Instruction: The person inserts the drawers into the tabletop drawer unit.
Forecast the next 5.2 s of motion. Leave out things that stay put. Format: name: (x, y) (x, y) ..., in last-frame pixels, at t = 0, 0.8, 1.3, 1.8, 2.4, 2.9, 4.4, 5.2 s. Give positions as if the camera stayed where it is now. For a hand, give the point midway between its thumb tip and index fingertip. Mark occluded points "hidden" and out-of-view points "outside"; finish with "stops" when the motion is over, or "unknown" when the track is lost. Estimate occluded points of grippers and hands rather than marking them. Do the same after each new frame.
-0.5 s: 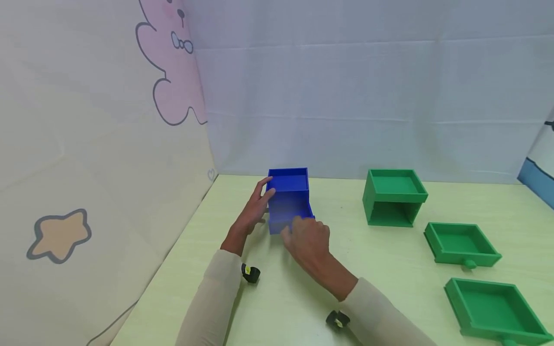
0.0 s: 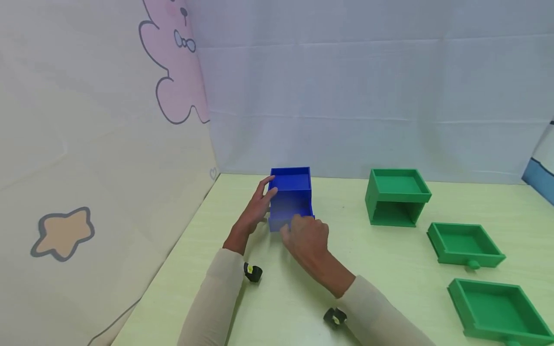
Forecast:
blue drawer: (290, 211) (289, 209) (289, 207) (289, 207) (289, 205) (290, 203) stops
right hand: (293, 232) (292, 229) (291, 227) (293, 226) (292, 222) (292, 219) (288, 209) (295, 209)

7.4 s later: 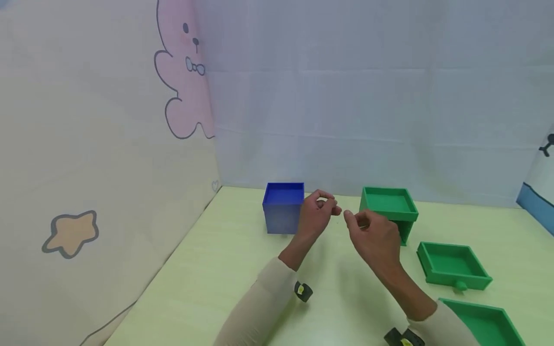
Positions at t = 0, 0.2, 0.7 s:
left hand: (333, 200) (347, 201) (357, 193)
right hand: (348, 217) (362, 224) (383, 246)

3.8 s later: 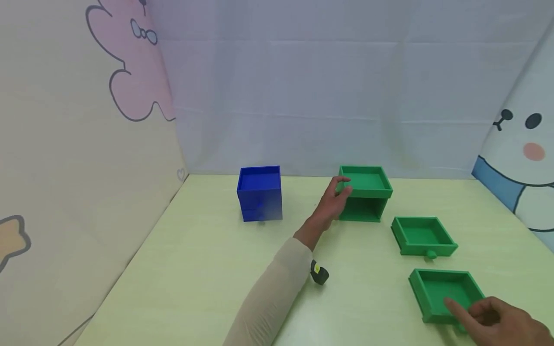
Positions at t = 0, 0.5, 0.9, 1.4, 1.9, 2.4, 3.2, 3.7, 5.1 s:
green drawer with knob: (449, 294) (439, 280) (442, 274) (446, 274) (450, 274) (439, 268) (412, 259) (401, 253) (375, 230)

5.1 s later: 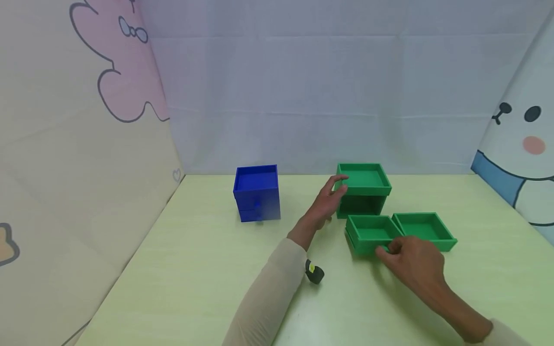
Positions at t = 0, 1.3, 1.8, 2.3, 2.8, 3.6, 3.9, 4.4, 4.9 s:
green drawer with knob: (375, 234) (367, 222) (364, 220) (364, 218) stops
right hand: (381, 252) (373, 241) (374, 241) (370, 240) (367, 239) (365, 238) (364, 236) (365, 234) (363, 230)

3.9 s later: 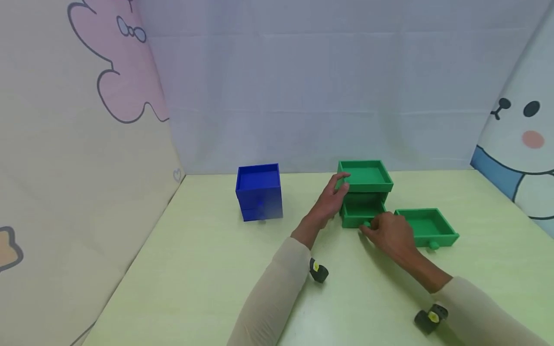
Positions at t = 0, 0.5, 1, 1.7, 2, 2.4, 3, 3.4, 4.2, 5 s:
right hand: (367, 233) (368, 231) (366, 227) (364, 223) (364, 222) (363, 221) (366, 220) (367, 220) (403, 222) (450, 250)

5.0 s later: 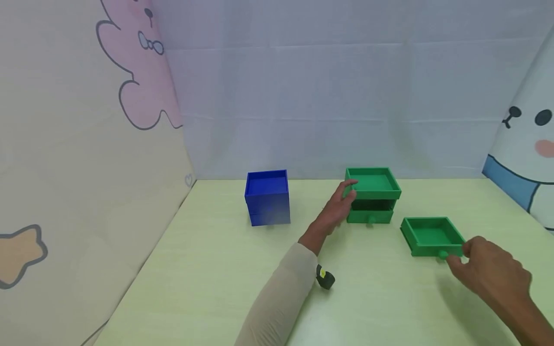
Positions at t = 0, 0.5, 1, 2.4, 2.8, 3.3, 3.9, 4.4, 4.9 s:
green drawer with knob: (434, 236) (434, 236) (434, 236) (436, 237) (436, 237) (436, 236) (437, 232) (429, 230) (420, 231)
right hand: (460, 258) (444, 266) (440, 258) (443, 253) (443, 255) (444, 253) (444, 252) (439, 249) (429, 247)

